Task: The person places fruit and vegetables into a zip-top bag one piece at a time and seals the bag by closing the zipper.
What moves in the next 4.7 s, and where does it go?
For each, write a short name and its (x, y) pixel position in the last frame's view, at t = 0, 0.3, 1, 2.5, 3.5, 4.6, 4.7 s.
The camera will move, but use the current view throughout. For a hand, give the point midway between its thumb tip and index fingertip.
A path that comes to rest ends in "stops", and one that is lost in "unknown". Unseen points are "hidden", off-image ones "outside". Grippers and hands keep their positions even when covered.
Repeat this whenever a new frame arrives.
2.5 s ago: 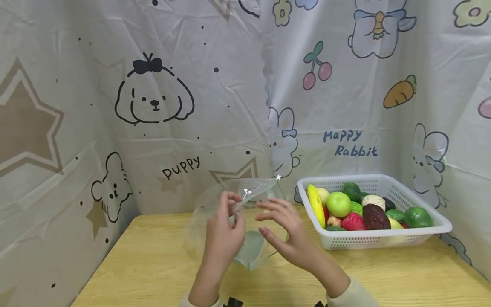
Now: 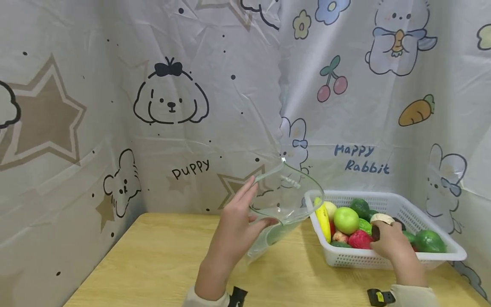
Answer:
clear zip-top bag: (276, 209) (283, 208) (281, 211) (268, 205) (266, 206) stops
dark purple cabbage: hidden (377, 226) (331, 181) hidden hidden (242, 238) (242, 238)
yellow banana: (322, 218) (322, 218) (322, 218) (322, 218) (319, 214) (335, 194) (338, 190)
left hand: (262, 200) (268, 201) (271, 200) (256, 192) (254, 193) stops

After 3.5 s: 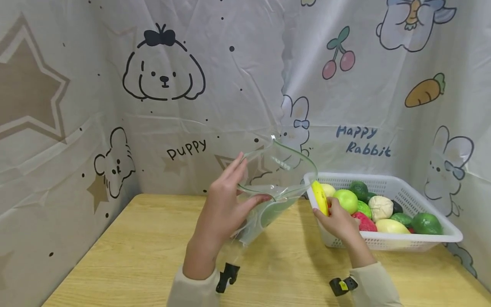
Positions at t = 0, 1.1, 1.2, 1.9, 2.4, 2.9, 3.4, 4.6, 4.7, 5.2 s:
yellow banana: (320, 199) (339, 179) (343, 176) (372, 161) (371, 162) (346, 170) (332, 177) (249, 229) stops
right hand: (313, 202) (324, 182) (329, 178) (365, 163) (359, 163) (334, 172) (322, 175) (362, 173) (364, 175) (357, 208)

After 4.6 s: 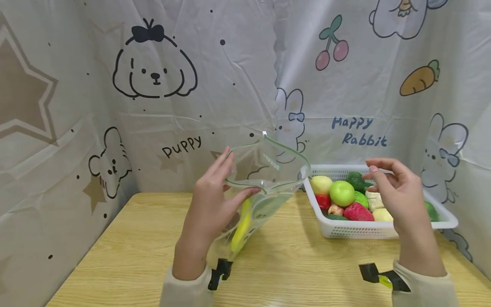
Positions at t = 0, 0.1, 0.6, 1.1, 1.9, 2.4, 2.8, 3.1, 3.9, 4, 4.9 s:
pinkish-red cabbage: (358, 213) (358, 213) (358, 213) (350, 212) (355, 212) (358, 207) (359, 186) (358, 169) (335, 163) (328, 165) (304, 169)
right hand: (358, 164) (359, 167) (354, 199) (346, 202) (350, 199) (352, 195) (350, 176) (347, 163) (314, 166) (310, 167) (300, 171)

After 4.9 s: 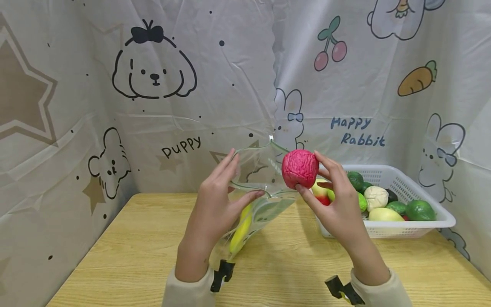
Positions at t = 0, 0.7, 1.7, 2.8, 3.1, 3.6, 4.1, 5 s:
yellow banana: (242, 229) (242, 229) (237, 231) (236, 233) (234, 235) stops
pinkish-red cabbage: (300, 169) (281, 186) (242, 226) stops
left hand: (248, 173) (247, 173) (242, 171) stops
right hand: (299, 171) (301, 170) (326, 164) (338, 166) (323, 196) (315, 206) stops

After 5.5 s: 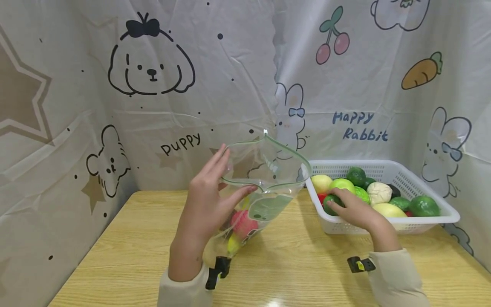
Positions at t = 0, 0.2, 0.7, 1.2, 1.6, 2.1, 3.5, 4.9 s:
yellow banana: (235, 238) (235, 238) (236, 238) (235, 238) (235, 239) (235, 239) (230, 241) (222, 242)
pinkish-red cabbage: (245, 223) (245, 223) (245, 224) (246, 224) (246, 224) (246, 223) (243, 227) (239, 233)
dark green cabbage: (333, 204) (336, 196) (342, 174) (350, 152) (327, 157) (304, 168) (259, 211) (252, 214)
left hand: (238, 169) (238, 169) (239, 169) (240, 169) (241, 170) (242, 171) (242, 171) (247, 187)
right hand: (318, 198) (321, 188) (333, 169) (341, 155) (320, 165) (298, 173) (295, 176) (284, 198)

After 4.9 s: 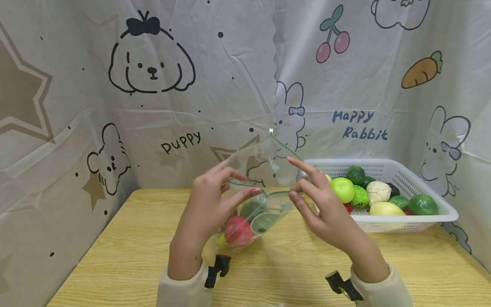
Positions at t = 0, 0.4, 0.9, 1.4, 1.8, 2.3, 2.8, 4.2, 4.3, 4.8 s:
red strawberry: (347, 208) (347, 208) (347, 208) (347, 208) (347, 208) hidden hidden (346, 193) (346, 188) (353, 168)
left hand: (247, 185) (244, 173) (245, 173) (245, 174) (242, 173) (242, 172) (245, 172) stops
right hand: (283, 197) (297, 183) (348, 164) (338, 190) (325, 193) (325, 202) (325, 197) (336, 192) (338, 187) (344, 164)

